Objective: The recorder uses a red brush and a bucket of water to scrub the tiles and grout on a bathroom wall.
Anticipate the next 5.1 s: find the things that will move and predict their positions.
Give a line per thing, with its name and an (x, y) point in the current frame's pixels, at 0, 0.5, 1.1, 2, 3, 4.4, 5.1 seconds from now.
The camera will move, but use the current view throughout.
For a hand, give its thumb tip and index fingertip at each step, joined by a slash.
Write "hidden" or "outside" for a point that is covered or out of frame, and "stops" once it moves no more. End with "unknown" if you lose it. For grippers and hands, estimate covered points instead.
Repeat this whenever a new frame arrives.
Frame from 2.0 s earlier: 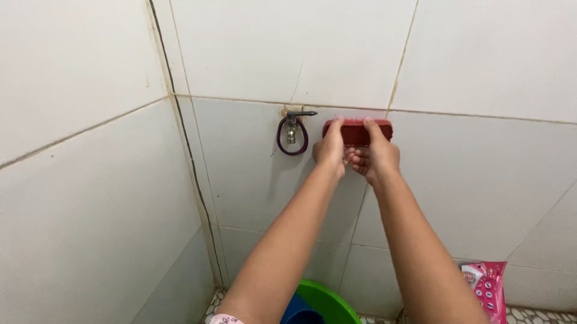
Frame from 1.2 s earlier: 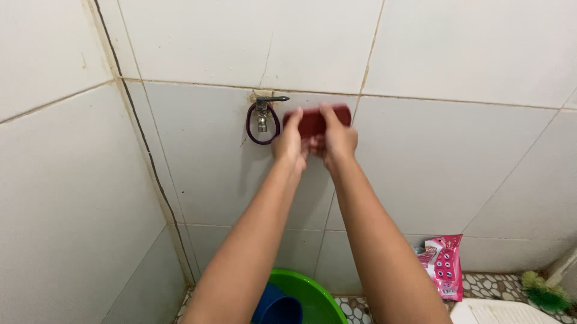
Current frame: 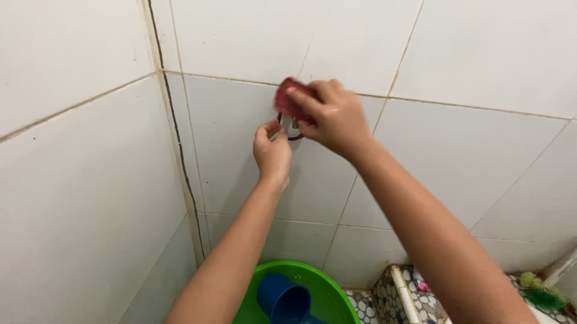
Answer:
red scrub brush: (298, 99) (298, 84) (331, 92) (302, 142) (293, 111) hidden (249, 43)
left hand: (282, 130)/(278, 122) (303, 123)/(295, 118) (297, 122)/(291, 118) (271, 125)/(283, 130) (258, 139)/(263, 133) unknown
right hand: (309, 117)/(295, 89) (307, 91)/(296, 66) (326, 91)/(317, 77) (309, 135)/(310, 127) (276, 132)/(288, 126) unknown

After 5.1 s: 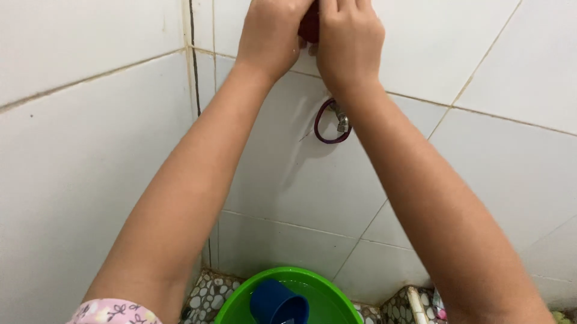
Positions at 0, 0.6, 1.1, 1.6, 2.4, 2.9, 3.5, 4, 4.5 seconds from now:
red scrub brush: (310, 22) (275, 79) (268, 131) hidden hidden (195, 12) (196, 61) (201, 101) (207, 152)
left hand: (296, 34)/(310, 8) (271, 78)/(276, 58) (266, 129)/(268, 113) unknown
right hand: (319, 37)/(320, 12) (288, 81)/(290, 56) (277, 131)/(279, 111) unknown

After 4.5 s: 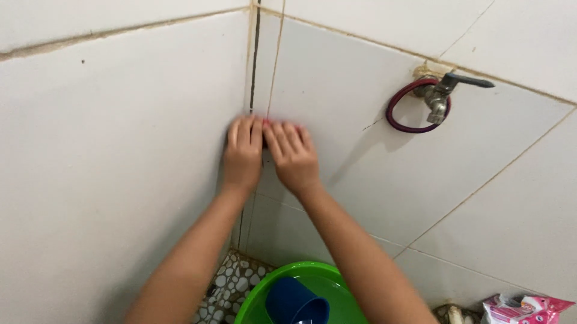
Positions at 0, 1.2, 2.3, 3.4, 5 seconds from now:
red scrub brush: (265, 134) (307, 186) (431, 126) (493, 160) outside
left hand: (257, 137)/(258, 117) (297, 185)/(304, 169) (411, 133)/(427, 111) (475, 155)/(492, 134) outside
right hand: (275, 142)/(270, 123) (316, 190)/(314, 174) (425, 136)/(445, 116) (481, 165)/(507, 145) outside

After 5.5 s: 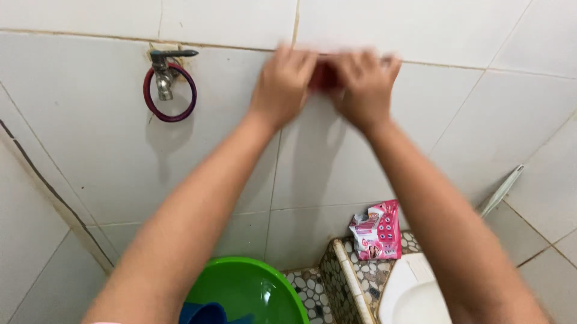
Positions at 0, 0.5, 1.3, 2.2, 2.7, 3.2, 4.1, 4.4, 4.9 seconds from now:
red scrub brush: (325, 75) (325, 65) hidden outside (231, 29) outside outside (79, 75) outside
left hand: (306, 82)/(315, 54) (305, 62)/(312, 52) unknown
right hand: (330, 81)/(331, 59) (323, 72)/(329, 49) unknown

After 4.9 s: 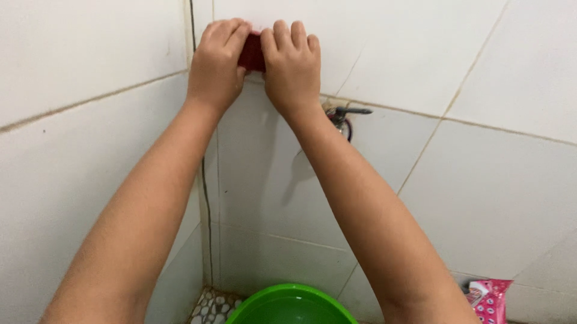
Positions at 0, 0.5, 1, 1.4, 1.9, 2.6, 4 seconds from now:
red scrub brush: (253, 51) (245, 183) (293, 201) (305, 270) outside (293, 323) (327, 262)
left hand: (242, 67)/(250, 31) (235, 184)/(240, 168) (278, 203)/(286, 187) (302, 290)/(292, 280) outside outside (354, 273)/(343, 284)
right hand: (270, 60)/(269, 40) (257, 185)/(253, 172) (298, 211)/(301, 189) (321, 282)/(336, 265) outside outside outside

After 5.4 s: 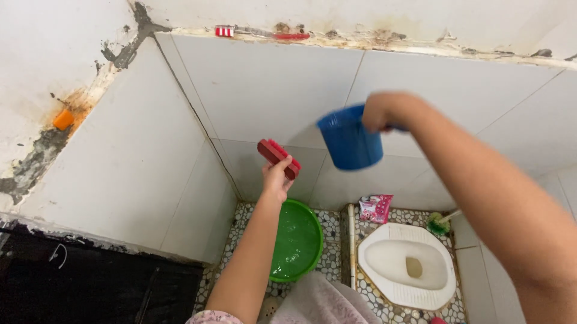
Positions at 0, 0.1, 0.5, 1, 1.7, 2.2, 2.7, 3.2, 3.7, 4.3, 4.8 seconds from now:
red scrub brush: (279, 158) (277, 155) (280, 155) (289, 168) (270, 149) (264, 154) (246, 138) (325, 178) (350, 137) (358, 185) (393, 147)
blue plastic water dipper: (351, 138) (347, 123) (340, 139) (317, 175) (305, 140) (301, 144) (275, 108) (419, 199) (471, 146) outside outside
left hand: (289, 156)/(282, 156) (288, 154)/(282, 154) (288, 153)/(279, 154) (299, 163)/(293, 164) (280, 146)/(278, 147) (273, 150)/(270, 151) (256, 134)/(254, 138) (335, 176)/(329, 177) (364, 132)/(355, 136) (371, 183)/(359, 183) (411, 146)/(394, 146)
right hand: (374, 129)/(382, 132) (376, 115)/(386, 117) (376, 148)/(380, 147) (359, 158)/(370, 157) (362, 137)/(369, 125) (344, 122)/(357, 118) (320, 101)/(326, 84) (435, 187)/(432, 172) (451, 131)/(458, 125) (504, 214)/(502, 202) (509, 157)/(514, 153)

